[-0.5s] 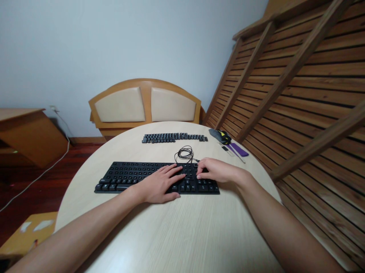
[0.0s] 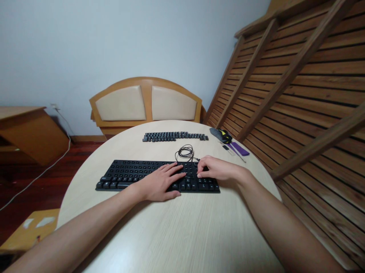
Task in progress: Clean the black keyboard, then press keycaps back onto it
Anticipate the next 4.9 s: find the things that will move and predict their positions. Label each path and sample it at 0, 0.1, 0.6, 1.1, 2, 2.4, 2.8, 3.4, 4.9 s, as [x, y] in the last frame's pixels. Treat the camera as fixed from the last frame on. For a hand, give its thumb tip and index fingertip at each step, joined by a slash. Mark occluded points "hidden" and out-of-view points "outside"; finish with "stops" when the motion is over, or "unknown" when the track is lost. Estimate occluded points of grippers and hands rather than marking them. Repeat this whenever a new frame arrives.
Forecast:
small black keycap: [202, 139] [202, 139] [202, 139] [201, 139] [207, 166] [204, 172] [203, 174] stops
right hand: [198, 176]/[199, 177] [198, 177]/[199, 177] [199, 159]/[200, 160] [202, 143]/[201, 136] [206, 167]/[204, 167] [204, 174]/[201, 175] [203, 176]/[201, 176] stops

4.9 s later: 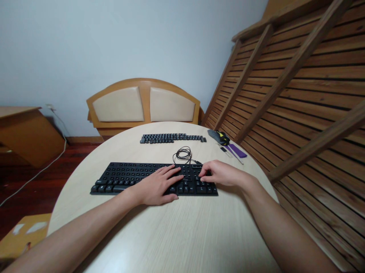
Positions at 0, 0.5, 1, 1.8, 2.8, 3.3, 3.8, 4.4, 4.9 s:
small black keycap: [202, 140] [202, 140] [202, 140] [202, 140] [207, 155] [208, 172] [207, 175] stops
right hand: [202, 180]/[200, 180] [202, 181]/[200, 181] [202, 180]/[200, 180] [205, 152]/[204, 147] [208, 156]/[207, 156] [209, 174]/[207, 175] [207, 179]/[206, 178] [206, 181]/[206, 180] [207, 181]/[207, 182]

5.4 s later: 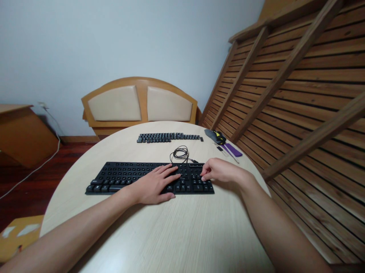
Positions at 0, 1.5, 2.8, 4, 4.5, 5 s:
long black keycap: [202, 139] [203, 142] [208, 172] stops
right hand: [203, 181]/[204, 181] [202, 146]/[203, 144] [211, 179]/[205, 173] [208, 182]/[205, 174] [207, 180]/[207, 178] [208, 180]/[208, 179]

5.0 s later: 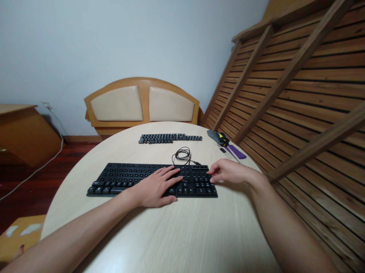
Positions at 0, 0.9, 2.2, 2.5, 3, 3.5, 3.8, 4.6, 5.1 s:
black keyboard: [156, 180] [164, 178] [183, 175] stops
small black keycap: hidden [171, 142] [178, 152] [177, 170] [175, 174] [176, 175] [176, 175] [176, 175] [173, 175]
right hand: [211, 183]/[211, 182] [198, 195]/[192, 176] [193, 195]/[186, 168] [186, 198]/[179, 171] [186, 197]/[180, 176] [185, 197]/[180, 176] [186, 197]/[180, 177] [184, 197]/[177, 177] [183, 196]/[175, 178]

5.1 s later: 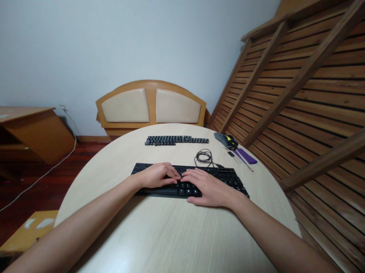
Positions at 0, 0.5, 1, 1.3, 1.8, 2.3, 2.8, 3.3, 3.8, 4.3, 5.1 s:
small black keycap: hidden hidden hidden hidden [175, 145] [176, 153] [181, 176] [181, 178] [182, 179] [183, 180] [179, 181]
left hand: [178, 183]/[182, 184] [176, 184]/[180, 187] [177, 182]/[180, 184] [173, 157]/[175, 156] [173, 148]/[177, 146] [174, 153]/[177, 155] [179, 176]/[183, 176] [179, 179]/[183, 179] [179, 180]/[183, 179] [181, 180]/[185, 181] [177, 183]/[183, 183]
right hand: [189, 202]/[181, 182] [189, 202]/[180, 182] [190, 201]/[180, 182] [190, 200]/[180, 182] [197, 199]/[185, 180] [195, 200]/[185, 180] [193, 200]/[186, 182] [193, 201]/[186, 182] [195, 198]/[186, 181] [195, 198]/[186, 181] [192, 199]/[182, 182]

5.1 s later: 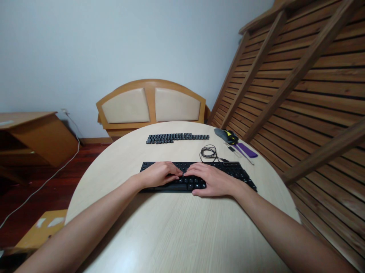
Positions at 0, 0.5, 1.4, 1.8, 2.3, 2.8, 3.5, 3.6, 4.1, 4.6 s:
small black keycap: hidden hidden hidden hidden hidden [172, 142] [174, 158] [174, 164] [179, 173] [179, 175]
left hand: [179, 178]/[184, 178] [179, 178]/[183, 181] [178, 179]/[182, 181] [179, 180]/[181, 181] [173, 156]/[176, 152] [171, 146]/[175, 142] [173, 158]/[176, 157] [173, 165]/[176, 163] [178, 175]/[180, 173] [178, 176]/[182, 176]

